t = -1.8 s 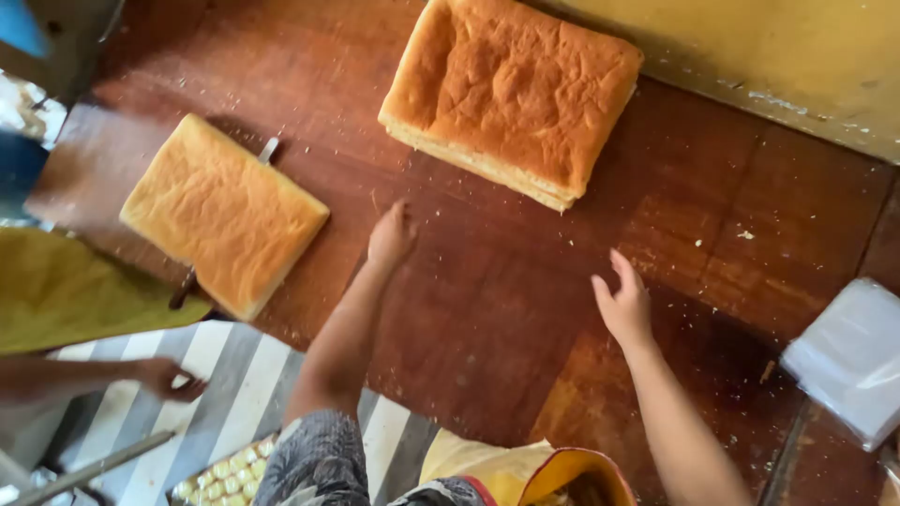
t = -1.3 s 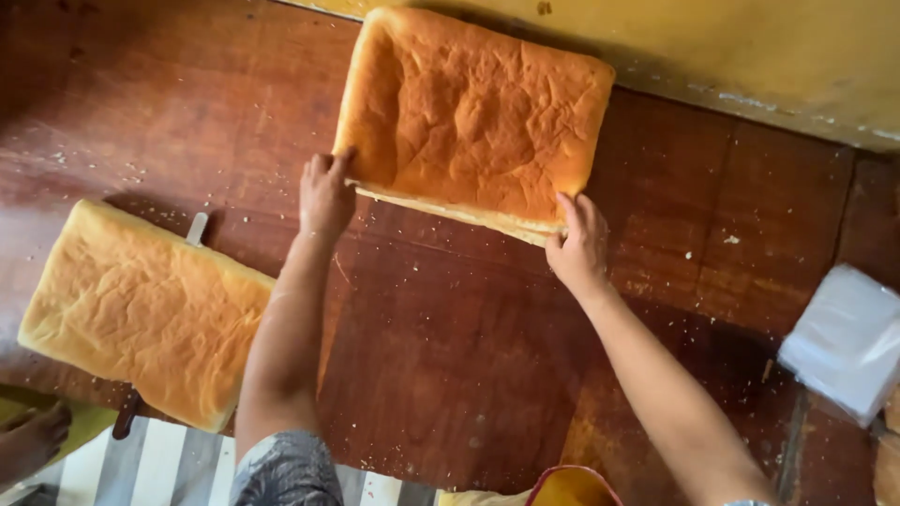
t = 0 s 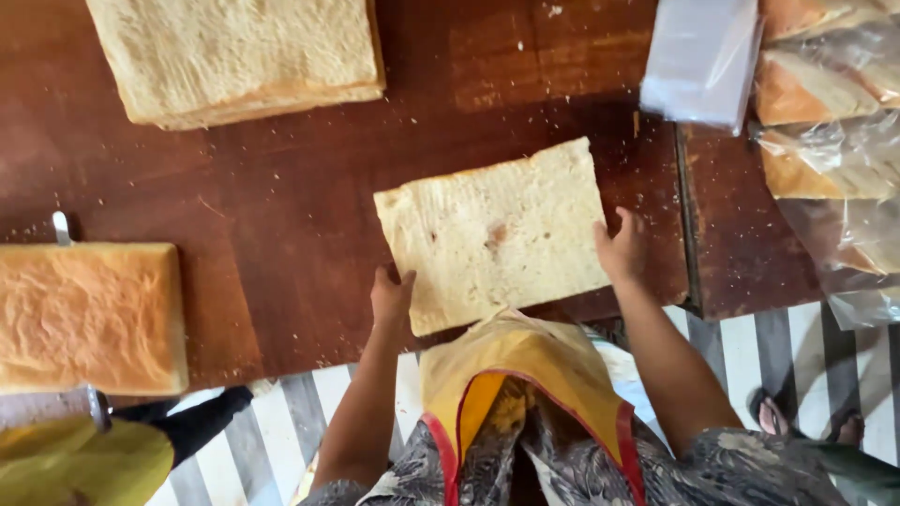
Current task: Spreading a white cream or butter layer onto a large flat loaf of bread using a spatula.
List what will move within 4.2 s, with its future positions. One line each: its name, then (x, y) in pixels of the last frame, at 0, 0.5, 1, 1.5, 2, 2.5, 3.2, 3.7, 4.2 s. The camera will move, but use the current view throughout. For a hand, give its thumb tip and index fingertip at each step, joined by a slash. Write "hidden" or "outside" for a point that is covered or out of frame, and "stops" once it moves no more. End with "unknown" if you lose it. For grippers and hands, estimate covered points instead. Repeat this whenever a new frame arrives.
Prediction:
long metal spatula: hidden hidden hidden (187, 378) (199, 374) (143, 389) (18, 421) (141, 359) (249, 322)
left hand: (410, 270)/(390, 263) (413, 281)/(394, 267) (478, 279)/(455, 250) (408, 335)/(390, 315) (159, 407)/(143, 391) (209, 387)/(211, 374) outside outside/(76, 489) (254, 437)/(240, 411)
right hand: (598, 219)/(616, 205) (569, 247)/(588, 214) (527, 263)/(528, 220) (526, 248)/(538, 210) (506, 243)/(516, 208) (484, 256)/(486, 221) (497, 258)/(498, 226) (505, 261)/(506, 229) (500, 253)/(502, 225)

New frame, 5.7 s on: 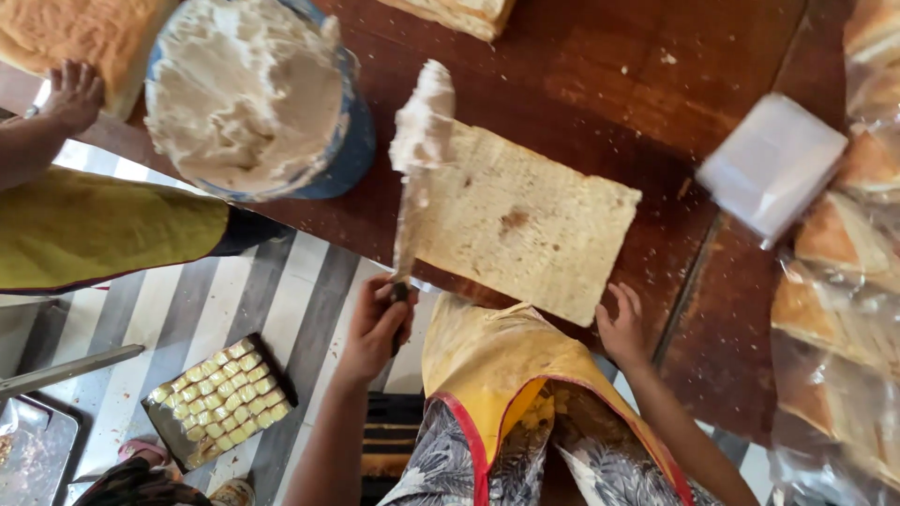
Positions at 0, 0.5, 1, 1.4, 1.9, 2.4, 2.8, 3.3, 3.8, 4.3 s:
long metal spatula: (412, 204) (513, 237) (469, 207) (500, 241) (561, 286) (533, 259) (544, 268) (570, 288) (600, 305) (534, 293)
left hand: (401, 306)/(396, 280) (469, 290)/(481, 268) (425, 253)/(441, 232) (470, 292)/(471, 271) (510, 325)/(517, 307) (505, 307)/(506, 290) (511, 317)/(511, 296) (552, 341)/(550, 318) (566, 363)/(570, 333) (518, 350)/(515, 327)
right hand: (599, 305)/(613, 284) (590, 315)/(601, 292) (582, 317)/(595, 294) (584, 321)/(599, 301) (579, 328)/(594, 302) (577, 335)/(592, 307) (578, 349)/(593, 318) (619, 397)/(633, 369) (587, 352)/(604, 320) (590, 378)/(601, 345)

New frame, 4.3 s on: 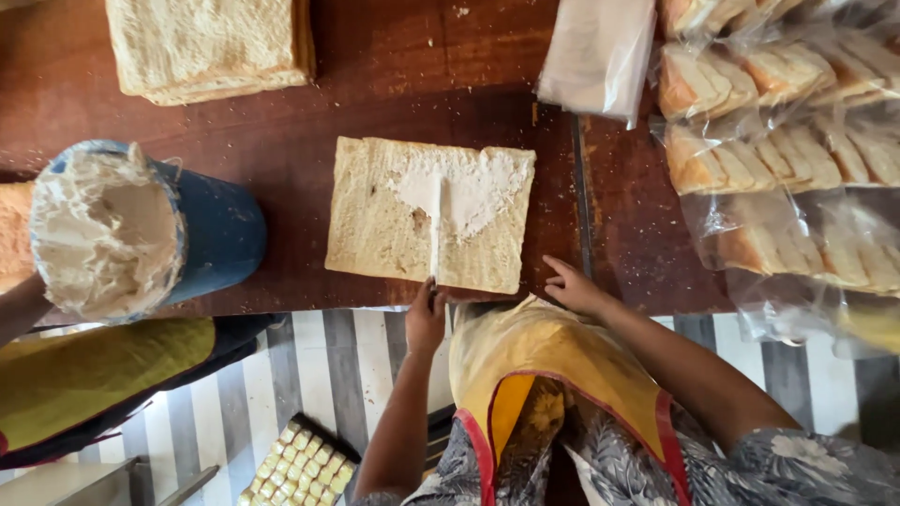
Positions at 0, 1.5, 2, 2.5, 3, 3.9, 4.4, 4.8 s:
large flat bread slice: (430, 214) (415, 172) (415, 167) (419, 163) (421, 160) (419, 157) (404, 155) (404, 155)
long metal spatula: (436, 239) (411, 205) (448, 234) (440, 185) (449, 226) (460, 199) (453, 149) (448, 134)
left hand: (448, 294)/(438, 277) (385, 253)/(387, 238) (398, 278)/(407, 260) (390, 223)/(402, 207) (393, 261)/(407, 243) (411, 227)/(422, 216) (412, 196)/(419, 182) (418, 176)/(421, 161)
right hand: (543, 287)/(542, 254) (493, 249)/(507, 230) (494, 243)/(502, 228) (497, 245)/(512, 232) (498, 253)/(509, 232) (501, 254)/(518, 238) (532, 288)/(545, 270) (545, 309)/(560, 295)

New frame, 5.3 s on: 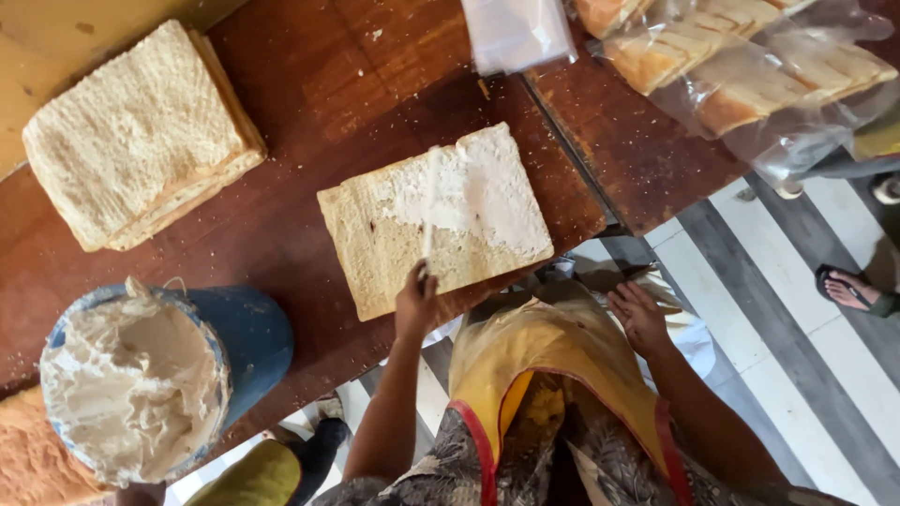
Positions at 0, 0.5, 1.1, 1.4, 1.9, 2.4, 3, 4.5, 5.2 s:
large flat bread slice: (435, 221) (435, 221) (447, 228) stops
long metal spatula: (429, 215) (505, 260) (483, 280) (465, 276) (468, 283) (440, 260) (490, 248) (383, 245) (346, 274)
left hand: (438, 280)/(428, 264) (483, 326)/(479, 303) (471, 346)/(467, 326) (456, 342)/(451, 322) (458, 348)/(453, 328) (439, 318)/(429, 300) (486, 309)/(479, 288) (387, 312)/(385, 280) (368, 336)/(357, 308)
right hand: (623, 311)/(627, 282) (618, 293)/(619, 274) (569, 257)/(569, 238) (570, 257)/(569, 239) (565, 254)/(561, 241) (565, 255)/(559, 241) (567, 256)/(560, 247) stops

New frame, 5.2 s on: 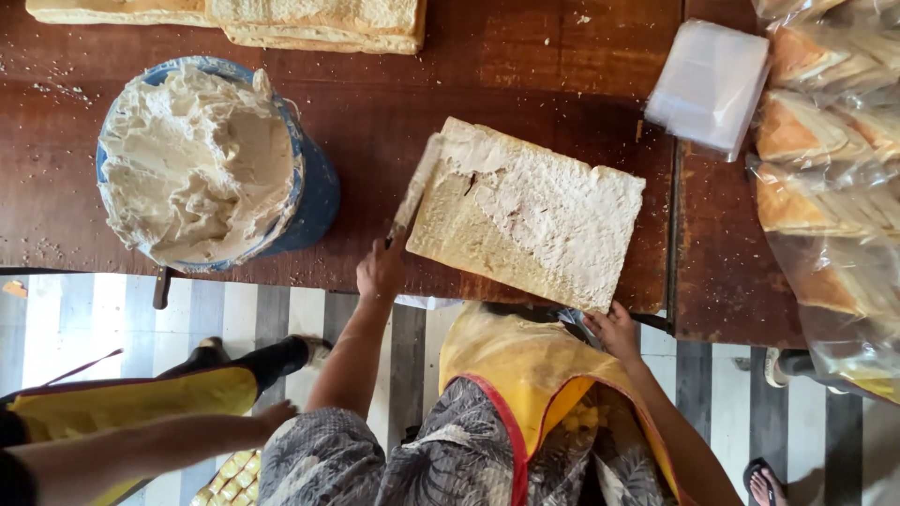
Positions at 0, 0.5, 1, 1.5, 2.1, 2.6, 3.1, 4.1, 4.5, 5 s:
large flat bread slice: (526, 215) (526, 218) (530, 220) (533, 219) (515, 212) (466, 226) (466, 226) (521, 203) stops
long metal spatula: (413, 194) (519, 239) (511, 208) (445, 180) (492, 218) (131, 228) (222, 224) (466, 273) (395, 255) (436, 242)
left hand: (395, 259)/(402, 229) (497, 290)/(495, 274) (496, 260)/(493, 243) (427, 243)/(428, 219) (474, 288)/(466, 264) (167, 305)/(148, 284) (241, 255)/(248, 244) (429, 342)/(444, 309) (371, 324)/(378, 291) (406, 304)/(418, 272)
right hand: (597, 310)/(598, 295) (595, 307)/(597, 293) (597, 308)/(601, 292) (599, 309)/(603, 293) (593, 299)/(597, 282) (603, 276)/(606, 259) (598, 293)/(598, 278) (594, 296)/(612, 268) stops

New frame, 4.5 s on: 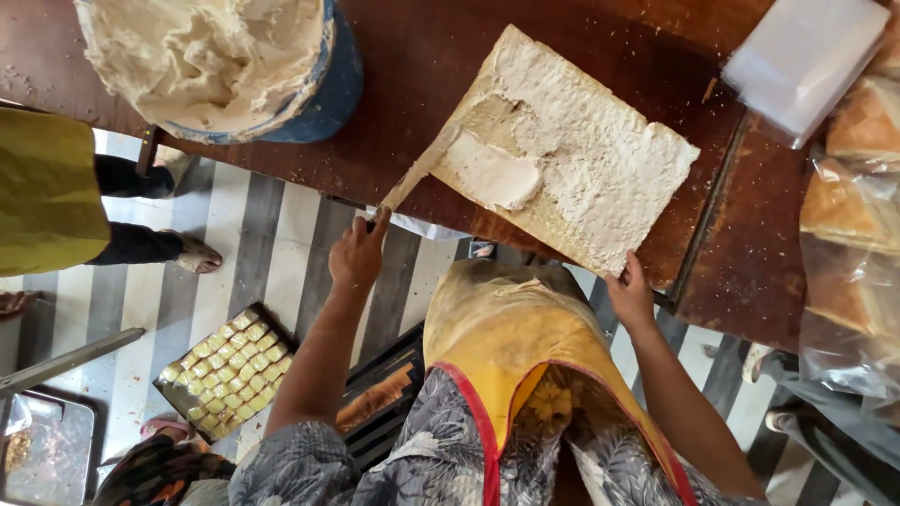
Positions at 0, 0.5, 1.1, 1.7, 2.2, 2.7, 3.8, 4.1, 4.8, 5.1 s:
large flat bread slice: (565, 152) (560, 151) (560, 154) (562, 153) (557, 158) (562, 155) (565, 157) (575, 175) (557, 188) (557, 188)
long metal spatula: (413, 174) (461, 172) (490, 196) (441, 124) (426, 105) (410, 182) (553, 248) (590, 280) (579, 311) (482, 236)
left hand: (373, 243)/(387, 210) (413, 230)/(433, 199) (434, 234)/(459, 218) (394, 180)/(413, 151) (390, 172)/(403, 144) (372, 240)/(386, 215) (504, 289)/(510, 274) (530, 313)/(537, 296) (529, 349)/(530, 332) (468, 293)/(465, 278)
right hand: (607, 271)/(629, 247) (605, 270)/(628, 245) (599, 273)/(623, 246) (599, 275)/(624, 249) (598, 278)/(620, 251) (598, 276)/(622, 247) (607, 280)/(632, 252) (625, 296)/(661, 273) (650, 336)/(668, 307) (662, 351)/(679, 322)

